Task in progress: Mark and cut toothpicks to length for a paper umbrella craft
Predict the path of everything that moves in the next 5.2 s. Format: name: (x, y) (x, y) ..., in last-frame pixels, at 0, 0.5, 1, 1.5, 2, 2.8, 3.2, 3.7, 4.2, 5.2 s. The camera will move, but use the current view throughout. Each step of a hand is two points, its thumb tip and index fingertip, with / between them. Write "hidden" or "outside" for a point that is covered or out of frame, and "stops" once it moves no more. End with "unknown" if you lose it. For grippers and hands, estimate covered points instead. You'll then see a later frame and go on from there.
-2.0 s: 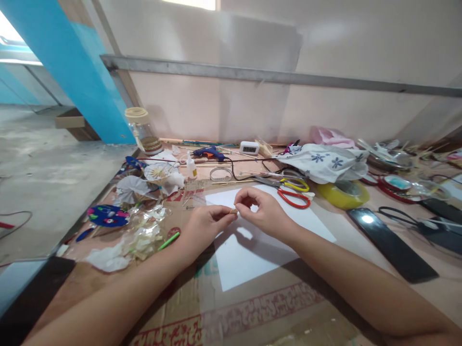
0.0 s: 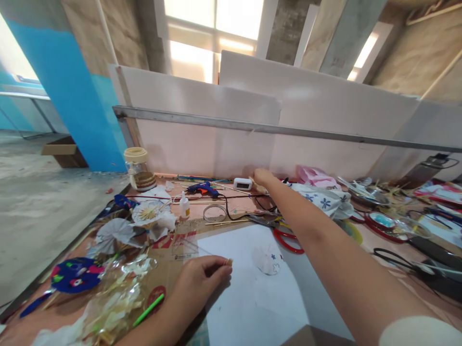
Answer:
single toothpick: hidden hidden (255, 172) (254, 164) (237, 257) (233, 261) (231, 258) hidden hidden hidden
left hand: (232, 268)/(231, 273) (233, 267)/(233, 274) (232, 268)/(234, 273) (233, 268)/(233, 272) (228, 263)/(230, 265) stops
right hand: (250, 181)/(252, 177) (251, 178)/(253, 174) (252, 175)/(254, 172) (253, 161)/(253, 161) (234, 243)/(238, 245) (233, 258)/(232, 257) (235, 263)/(228, 250) (233, 263)/(230, 266) (231, 265)/(224, 268) (227, 266)/(223, 276)

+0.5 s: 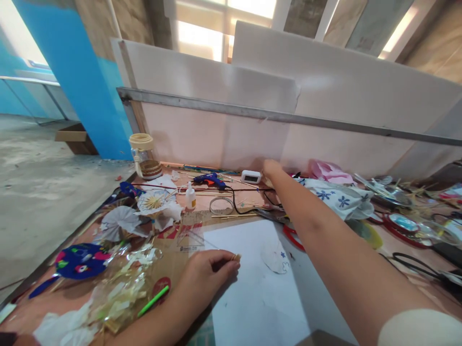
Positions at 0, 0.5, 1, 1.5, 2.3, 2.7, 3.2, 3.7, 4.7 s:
single toothpick: hidden (264, 164) (265, 155) (246, 253) (241, 256) (239, 253) hidden hidden hidden
left hand: (240, 263)/(240, 269) (239, 264)/(241, 269) (241, 264)/(240, 267) (236, 259)/(238, 260) stops
right hand: (259, 171)/(262, 167) (261, 167)/(263, 164) (265, 152)/(264, 152) (243, 239)/(247, 241) (241, 253)/(240, 252) (243, 258)/(236, 245) (240, 258)/(238, 261) (238, 260)/(231, 263) (234, 261)/(230, 271)

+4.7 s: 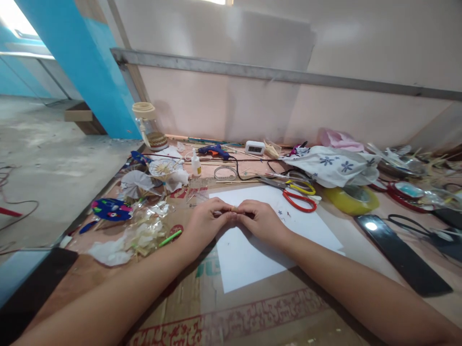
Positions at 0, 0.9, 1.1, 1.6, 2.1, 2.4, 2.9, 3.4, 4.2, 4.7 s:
bundle of toothpicks: (236, 210) (235, 209) (235, 209) (235, 210) (235, 209) (235, 209) (235, 210) (235, 201) (241, 212) (262, 231)
coiled metal wire ring: (225, 173) (225, 173) (225, 173) (225, 173) (225, 173) (225, 173) (223, 173) hidden hidden (235, 205)
left hand: (236, 213)/(237, 213) (236, 213)/(237, 218) (237, 214)/(237, 218) (236, 214)/(237, 219) (236, 213)/(237, 217) (236, 214)/(238, 218) (236, 215)/(237, 219) (237, 207)/(238, 212) (236, 220)/(244, 226) (259, 241)/(269, 243)
right hand: (233, 214)/(229, 221) (247, 204)/(244, 205) (248, 184)/(244, 188) (235, 177)/(230, 178) (238, 178)/(238, 179) (231, 158)/(232, 155) (225, 176)/(224, 176) (245, 199)/(242, 202) (216, 225)/(205, 219) (232, 231)/(224, 231)

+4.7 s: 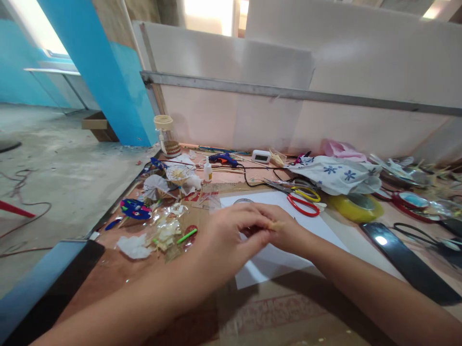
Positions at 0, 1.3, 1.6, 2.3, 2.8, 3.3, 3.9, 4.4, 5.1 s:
bundle of toothpicks: (275, 226) hidden (278, 245) (250, 211) (249, 214) (250, 216) (246, 212) stops
right hand: (245, 229)/(238, 229) (176, 242)/(138, 243) (200, 197)/(190, 196) (252, 213)/(251, 213) (251, 213)/(253, 214) (252, 213)/(253, 214) (253, 208)/(248, 207) (281, 183)/(273, 179) (277, 197)/(270, 196)

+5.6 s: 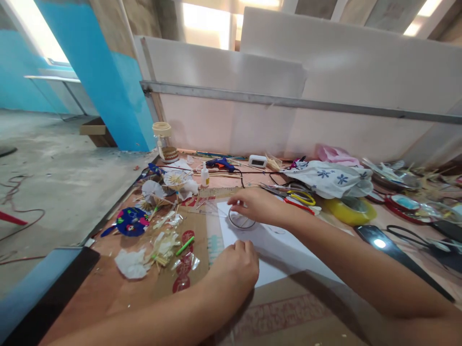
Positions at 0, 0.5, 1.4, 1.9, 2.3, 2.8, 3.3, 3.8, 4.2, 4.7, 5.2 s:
coiled metal wire ring: (242, 216) (242, 216) (242, 216) (242, 216) (271, 222) (242, 199) (232, 201) (228, 196) stops
clear triangle ruler: (207, 209) (201, 209) (259, 249) (251, 267) (258, 265) (236, 249) stops
left hand: (242, 264)/(246, 260) (242, 265)/(243, 262) (237, 249)/(243, 253) (240, 234)/(245, 237) (266, 230)/(265, 232) (236, 208)/(237, 211) (224, 209)/(226, 211) (224, 205)/(224, 207) (222, 204)/(223, 208) (219, 205)/(221, 208) (218, 203)/(219, 207)
right hand: (231, 208)/(228, 206) (203, 219)/(204, 222) (269, 225)/(252, 217) (269, 289)/(254, 269) (273, 280)/(265, 272) (265, 227)/(261, 226) (251, 231)/(244, 223) (243, 228)/(239, 220) (318, 217)/(317, 214) (323, 220)/(321, 212) (287, 233)/(281, 233)

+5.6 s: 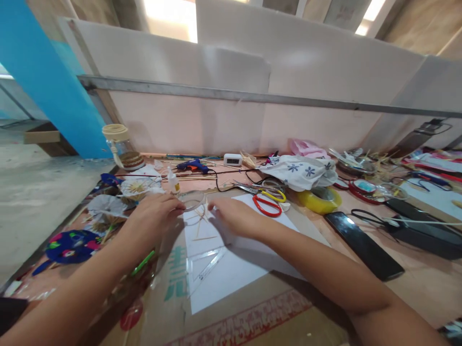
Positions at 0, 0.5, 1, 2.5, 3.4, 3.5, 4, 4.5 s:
coiled metal wire ring: (193, 202) (188, 204) (190, 206) (187, 205) (202, 212) stops
left hand: (181, 211)/(183, 213) (179, 213)/(182, 215) (180, 216)/(183, 218) (177, 213)/(181, 215) (189, 222)/(191, 223) (186, 226)/(185, 228) (187, 231)/(187, 235) (188, 212)/(188, 215)
right hand: (213, 219)/(207, 216) (211, 224)/(203, 225) (218, 215)/(212, 216) (202, 213)/(200, 217) (209, 203)/(205, 206) (213, 204)/(209, 206) (220, 209)/(212, 208) (221, 213)/(215, 216)

